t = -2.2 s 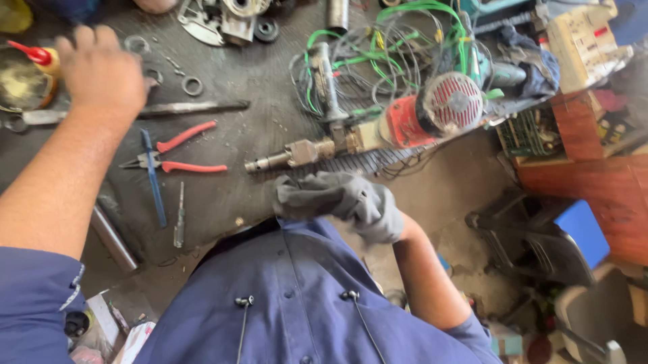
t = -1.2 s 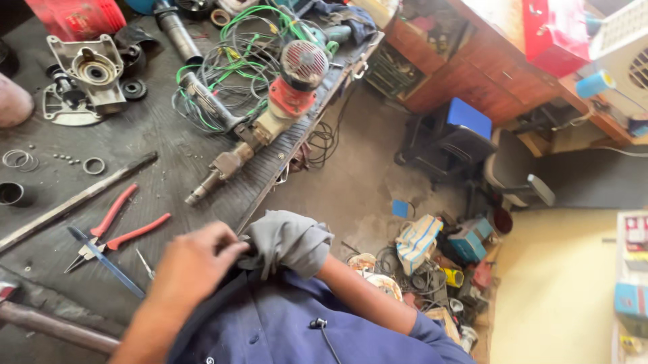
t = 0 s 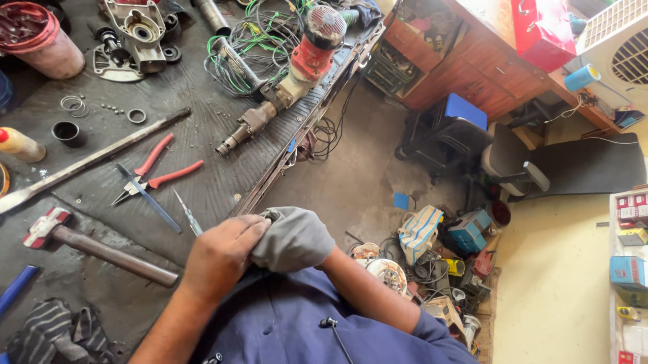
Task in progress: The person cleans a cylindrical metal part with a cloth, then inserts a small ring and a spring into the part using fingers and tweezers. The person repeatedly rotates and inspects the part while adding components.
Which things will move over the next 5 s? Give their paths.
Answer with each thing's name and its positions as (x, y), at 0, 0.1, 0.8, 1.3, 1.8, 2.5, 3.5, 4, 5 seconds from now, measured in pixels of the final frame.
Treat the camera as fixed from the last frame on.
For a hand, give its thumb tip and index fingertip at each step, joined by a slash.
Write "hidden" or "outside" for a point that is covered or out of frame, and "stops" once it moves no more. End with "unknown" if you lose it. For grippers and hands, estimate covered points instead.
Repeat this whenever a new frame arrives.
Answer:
grey cloth rag: (292, 240) (295, 236) (283, 235) (280, 242) (275, 222) (276, 221) (291, 234) (288, 199) (240, 103)
thin wire snap ring: (269, 215) (274, 215) (256, 229) (248, 243) (248, 211) (250, 214) (153, 145) (108, 113) (108, 113)
left hand: (252, 236)/(263, 221) (253, 242)/(261, 221) (250, 232)/(244, 226) (240, 243)/(230, 239) (236, 219)/(238, 212) (243, 213)/(246, 223) (131, 117)/(123, 120) (276, 213)/(273, 189) (257, 133)/(238, 112)
right hand: (267, 244)/(260, 233) (268, 237)/(265, 223) (253, 240)/(250, 231) (268, 261)/(253, 253) (258, 222)/(250, 209) (247, 222)/(249, 217) (282, 250)/(284, 249) (293, 210)/(298, 209) (304, 26)/(304, 16)

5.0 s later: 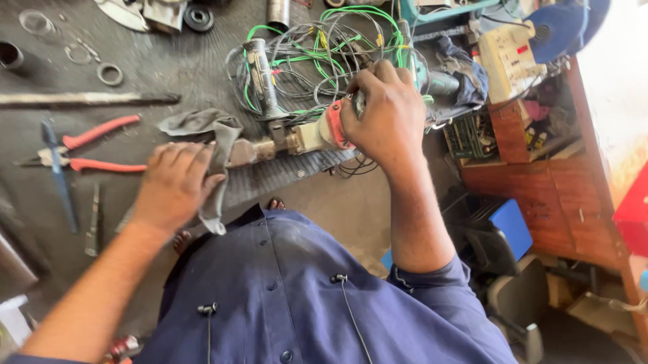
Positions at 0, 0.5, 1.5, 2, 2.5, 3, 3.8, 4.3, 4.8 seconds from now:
grey cloth rag: (208, 147) (201, 195) (264, 107) (205, 109) (162, 30) outside (24, 222) stops
red and grey demolition hammer with cylindrical metal nose: (312, 135) (324, 138) (310, 167) (330, 178) (288, 150) (282, 139) (311, 191) (337, 204) (335, 212)
left hand: (221, 179)/(210, 146) (233, 194)/(210, 172) (344, 133)/(317, 130) (317, 145)/(291, 125) (272, 174)/(279, 101) (30, 200)/outside (407, 308)/(449, 274) (389, 281)/(382, 258) (333, 225)/(322, 205)
right hand: (344, 101)/(352, 90) (374, 102)/(385, 83) (346, 145)/(350, 124) (346, 200)/(366, 182) (260, 186)/(263, 131) (251, 178)/(247, 112) (306, 223)/(305, 214) (403, 285)/(400, 187) (356, 310)/(345, 277)

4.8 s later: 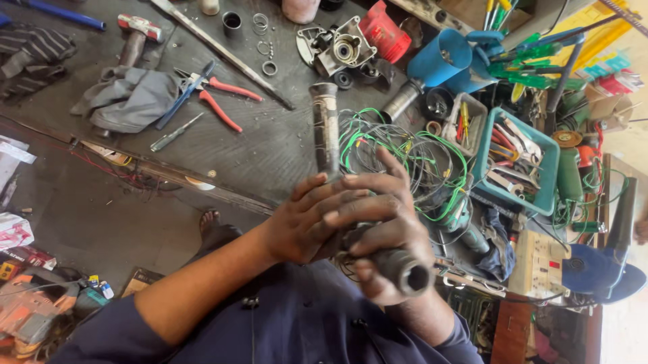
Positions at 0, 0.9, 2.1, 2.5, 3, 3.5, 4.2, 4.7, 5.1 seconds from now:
red and grey demolition hammer with cylindrical metal nose: (352, 235) (327, 117) (363, 122) (354, 123) (392, 136) (387, 151) (385, 141) (395, 111) (388, 124)
left hand: (346, 240)/(357, 210) (208, 55)/(213, 43) (289, 45)/(285, 40) (311, 24)/(308, 23) (382, 135)/(385, 112) (399, 131)/(418, 97) (385, 139)/(418, 114) (395, 125)/(428, 106) (391, 137)/(422, 118)
right hand: (351, 263)/(355, 243) (367, 133)/(381, 145) (365, 131)/(384, 132) (361, 136)/(390, 124) (396, 160)/(411, 128) (410, 180)/(410, 147) (411, 179)/(409, 153) (405, 132)/(463, 122) (422, 165)/(434, 124)

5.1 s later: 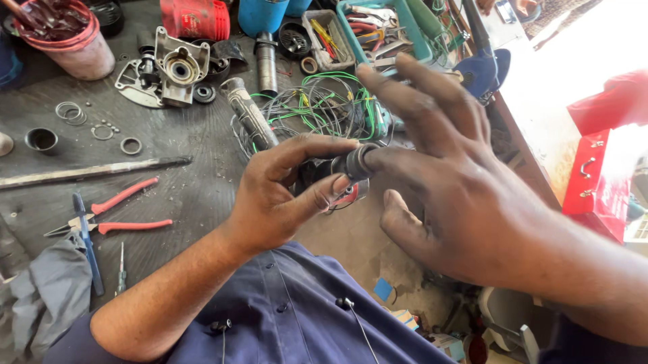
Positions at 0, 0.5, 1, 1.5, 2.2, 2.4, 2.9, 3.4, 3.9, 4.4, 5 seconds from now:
red and grey demolition hammer with cylindrical metal nose: (329, 174) (327, 185) (327, 173) (300, 198) (322, 183) (333, 187) (334, 188) (337, 202) (303, 196) (310, 199) (335, 206)
left hand: (342, 185)/(348, 147) (350, 203)/(350, 158) (342, 178)/(349, 145) (112, 120)/(113, 111) (190, 112)/(188, 109) (314, 189)/(306, 175) (344, 190)/(342, 170) (293, 212)/(297, 186) (121, 122)/(114, 126) (125, 130)/(127, 120) (212, 131)/(205, 120)
right hand: (389, 200)/(373, 165) (377, 206)/(363, 187) (355, 187)/(390, 122) (308, 196)/(311, 183) (306, 186)/(312, 173) (308, 196)/(324, 163) (321, 191)/(340, 158) (318, 206)/(338, 174) (311, 207)/(330, 180) (312, 213)/(331, 187) (314, 226)/(332, 203)

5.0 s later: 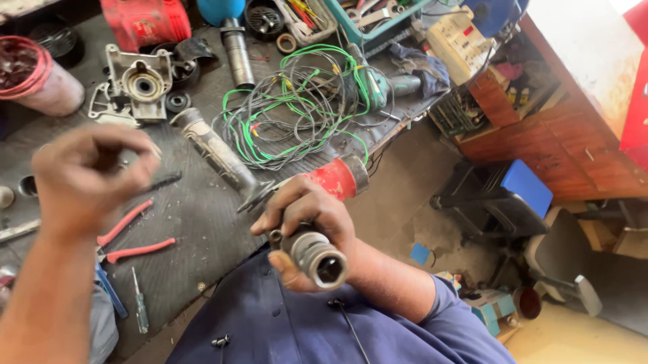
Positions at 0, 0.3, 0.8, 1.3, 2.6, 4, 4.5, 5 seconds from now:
red and grey demolition hammer with cylindrical metal nose: (294, 231) (308, 234) (309, 246) (309, 246) (288, 237) (260, 184) (275, 186) (287, 185)
left hand: (158, 162)/(148, 152) (286, 255)/(287, 232) (294, 262)/(302, 240) (288, 266)/(291, 245) (233, 257)/(288, 248) (82, 130)/(75, 133) (140, 141)/(138, 137) (125, 120)/(118, 113)
right hand: (273, 258)/(288, 229) (275, 252)/(288, 224) (276, 262)/(288, 227) (278, 261)/(292, 232) (274, 245)/(289, 198) (270, 206)/(305, 156) (273, 209)/(286, 148) (300, 192)/(302, 123)

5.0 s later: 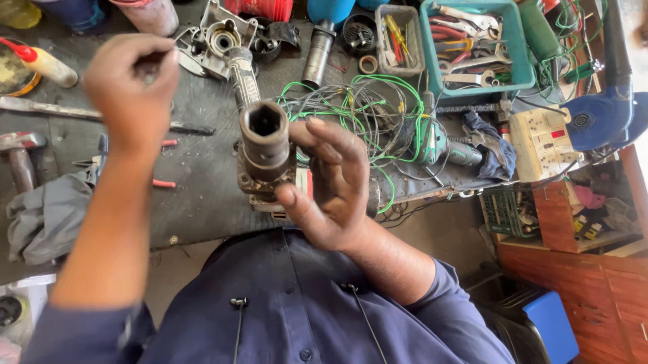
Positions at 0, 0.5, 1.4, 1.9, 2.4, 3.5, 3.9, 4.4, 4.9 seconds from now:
red and grey demolition hammer with cylindrical metal nose: (271, 177) (287, 184) (367, 189) (348, 193) (326, 198) (279, 204) (275, 214) (275, 204) (230, 191)
left hand: (173, 51)/(170, 43) (288, 159)/(290, 156) unknown
right hand: (281, 192)/(318, 124) (295, 145)/(277, 118) (282, 148)/(269, 134) unknown

